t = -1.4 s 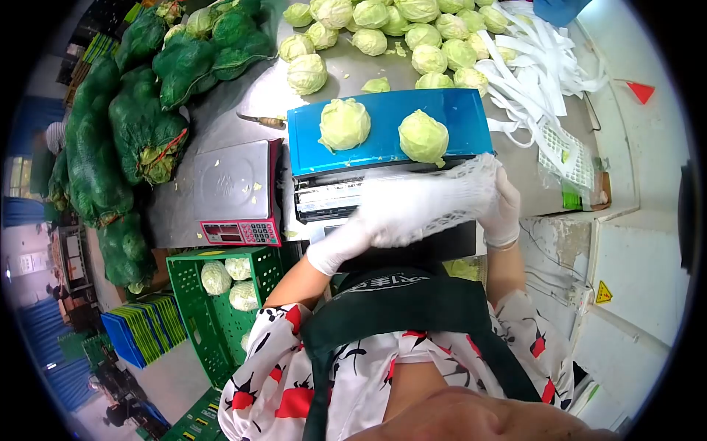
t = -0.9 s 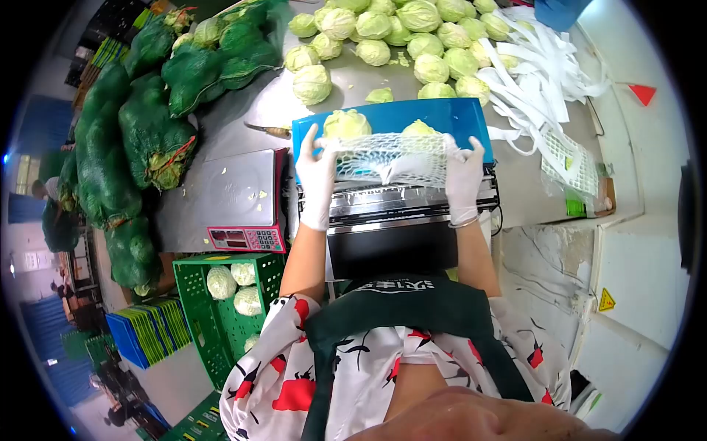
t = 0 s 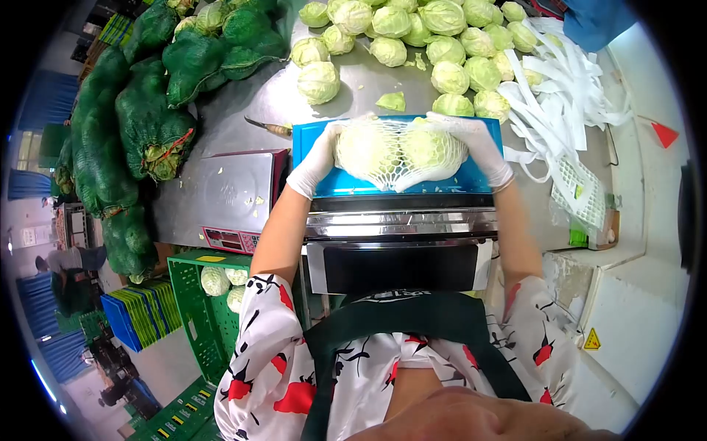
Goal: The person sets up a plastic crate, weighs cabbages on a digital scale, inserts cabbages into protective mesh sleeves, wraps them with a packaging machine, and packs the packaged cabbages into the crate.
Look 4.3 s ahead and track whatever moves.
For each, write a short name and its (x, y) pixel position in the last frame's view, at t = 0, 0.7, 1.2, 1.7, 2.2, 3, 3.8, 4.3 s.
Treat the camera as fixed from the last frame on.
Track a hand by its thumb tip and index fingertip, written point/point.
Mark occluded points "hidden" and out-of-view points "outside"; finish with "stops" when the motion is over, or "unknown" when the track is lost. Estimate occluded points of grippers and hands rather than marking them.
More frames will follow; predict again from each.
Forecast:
white foam mesh sleeve: (398, 154) (391, 143) (373, 150) (403, 166) (405, 166) (401, 155) (398, 279) (397, 282)
pale green cabbage: (363, 148) (364, 155) (341, 147) (379, 167) (376, 170) (375, 158) (372, 281) (370, 283)
pale green cabbage: (431, 147) (402, 119) (391, 157) (430, 167) (434, 165) (429, 155) (421, 280) (423, 281)
clear plastic wrap film: (400, 222) (400, 222) (400, 222) (400, 222) (399, 224) (403, 183) (398, 277) (397, 282)
left hand: (343, 119)/(364, 123) (367, 169)/(332, 135) (329, 141)/(326, 124) (379, 169)/(360, 141) (326, 220)/(297, 195) (378, 190)/(360, 125) (357, 265)/(373, 274) (329, 279)/(336, 271)
right hand: (445, 128)/(432, 120) (445, 115)/(439, 101) (423, 118)/(407, 120) (430, 131)/(431, 125) (479, 206)/(500, 195) (430, 188)/(444, 126) (428, 269)/(417, 276) (462, 279)/(458, 286)

